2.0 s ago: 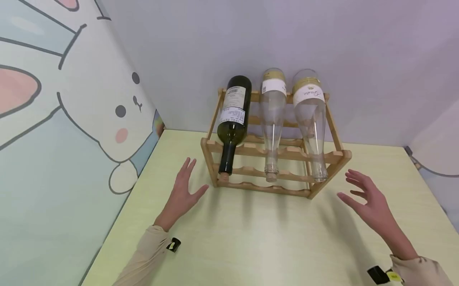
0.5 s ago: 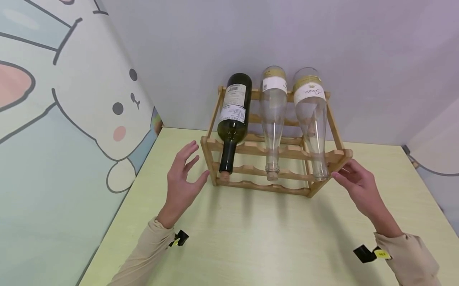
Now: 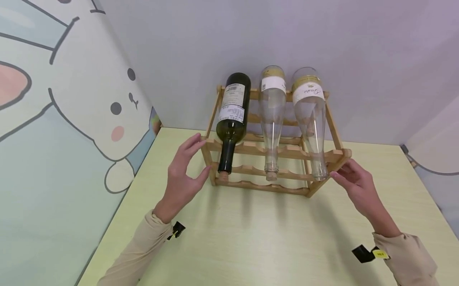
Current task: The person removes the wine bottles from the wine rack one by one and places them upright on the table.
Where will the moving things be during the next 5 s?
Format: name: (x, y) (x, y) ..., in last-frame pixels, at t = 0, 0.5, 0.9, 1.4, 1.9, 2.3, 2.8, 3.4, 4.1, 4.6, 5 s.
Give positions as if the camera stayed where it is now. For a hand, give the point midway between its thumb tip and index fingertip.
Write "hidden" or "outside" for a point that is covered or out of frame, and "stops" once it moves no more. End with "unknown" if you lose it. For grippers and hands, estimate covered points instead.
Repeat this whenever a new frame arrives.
dark green wine bottle: (232, 119) (232, 119) (232, 119) (233, 118) (233, 119) (234, 118) (236, 116) (237, 112) (233, 106) (230, 110) (226, 111)
left hand: (206, 155) (215, 154) (225, 158) (230, 157) (234, 158) (237, 158) (233, 154) (241, 145) (235, 132) (230, 124) (224, 113)

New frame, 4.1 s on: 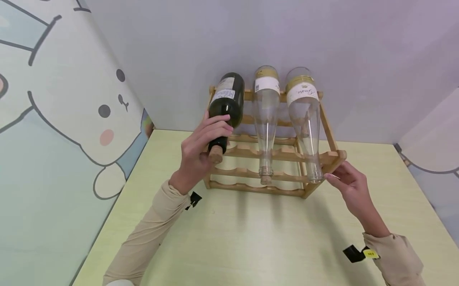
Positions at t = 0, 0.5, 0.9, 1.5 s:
dark green wine bottle: (226, 108) (223, 112) (218, 113) hidden
left hand: (228, 135) (222, 127) (215, 116) unknown

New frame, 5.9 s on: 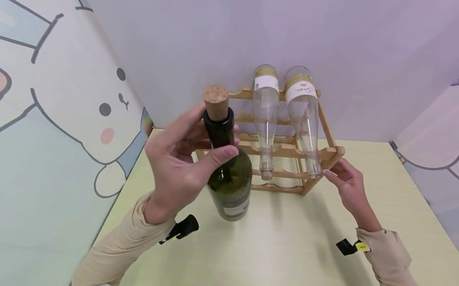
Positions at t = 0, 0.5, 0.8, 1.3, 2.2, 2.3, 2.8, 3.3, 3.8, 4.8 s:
dark green wine bottle: (229, 170) (231, 177) (234, 183) (239, 191) (253, 201) (253, 201) (258, 204) (261, 206) (262, 207) (264, 212)
left hand: (227, 123) (231, 135) (236, 145) (248, 157) (263, 173) (265, 175) (269, 179) (273, 182) (274, 185) (278, 196)

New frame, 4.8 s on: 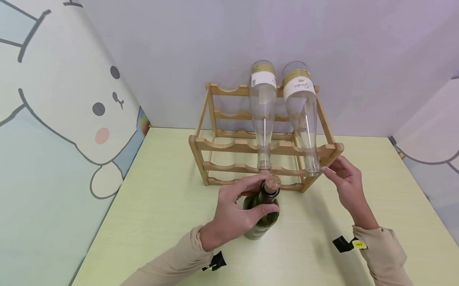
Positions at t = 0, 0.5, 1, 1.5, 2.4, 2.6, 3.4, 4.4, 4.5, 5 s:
left hand: (276, 195) (276, 195) (272, 192) (247, 177) (208, 156) (201, 153) (192, 147) (197, 140) stops
right hand: (327, 161) (327, 161) (326, 165) (335, 171) (342, 185) (340, 189) (321, 199) (285, 193) (282, 193) (272, 198)

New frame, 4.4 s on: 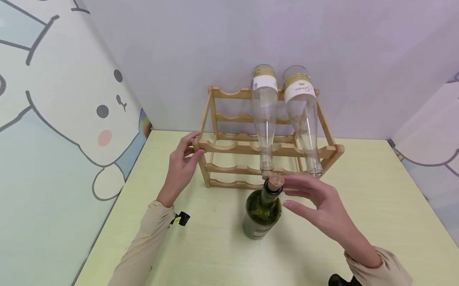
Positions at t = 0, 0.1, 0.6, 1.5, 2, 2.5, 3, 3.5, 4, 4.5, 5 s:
dark green wine bottle: (263, 211) (263, 211) (263, 211) (262, 211) (263, 212) (268, 213) (279, 212) (293, 211) (311, 211) (324, 209) (337, 202)
right hand: (287, 193) (284, 193) (274, 198) (265, 200) (266, 198) (275, 201) (288, 198) (304, 196) (325, 198) (341, 194) (356, 185)

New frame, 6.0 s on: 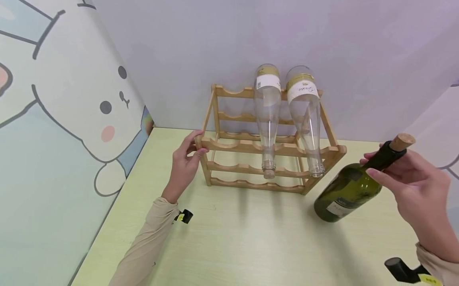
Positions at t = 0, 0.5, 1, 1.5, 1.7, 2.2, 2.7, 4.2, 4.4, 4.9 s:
dark green wine bottle: (356, 186) (357, 175) (356, 163) (353, 153) (351, 150) (347, 144) (342, 137) (337, 133) stops
right hand: (378, 165) (380, 150) (376, 138) (374, 128) (373, 125) (366, 119) (360, 114) (353, 110) (353, 109) (356, 114)

